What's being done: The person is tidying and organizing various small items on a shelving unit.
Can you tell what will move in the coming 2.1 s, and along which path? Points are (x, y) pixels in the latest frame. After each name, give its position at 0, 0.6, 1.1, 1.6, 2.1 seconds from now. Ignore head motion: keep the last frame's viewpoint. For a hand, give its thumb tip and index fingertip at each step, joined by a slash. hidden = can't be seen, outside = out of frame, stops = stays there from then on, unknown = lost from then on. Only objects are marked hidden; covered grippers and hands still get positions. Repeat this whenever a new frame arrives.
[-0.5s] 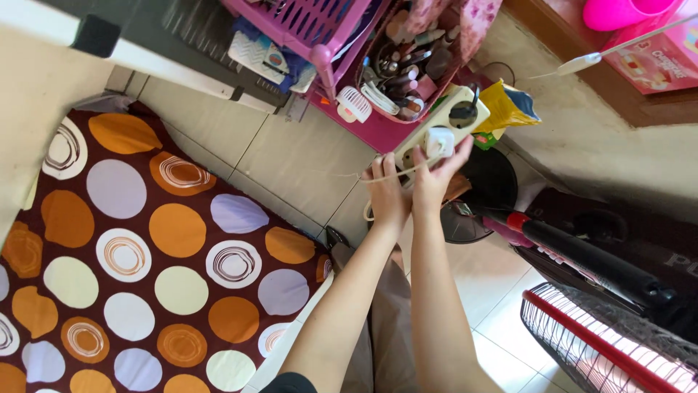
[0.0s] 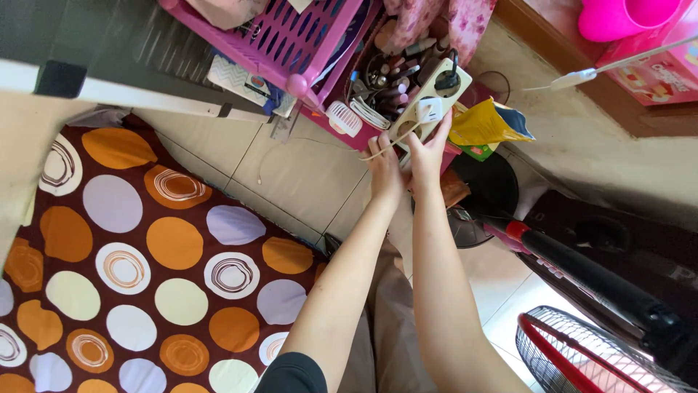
cream power strip with plugs: (426, 112) (433, 132) (403, 177) (401, 175) (397, 184)
yellow snack bag: (486, 123) (486, 123) (450, 181) (484, 167) (537, 151)
green and yellow snack packet: (478, 151) (478, 151) (478, 151) (478, 151) (456, 132)
left hand: (411, 159)/(385, 131) (416, 181)/(390, 152) (393, 213)/(371, 190) (390, 209)/(372, 187) (389, 216)/(372, 193)
right hand: (405, 130)/(448, 102) (417, 152)/(451, 127) (403, 190)/(421, 180) (419, 175)/(433, 156) (464, 169)/(471, 172)

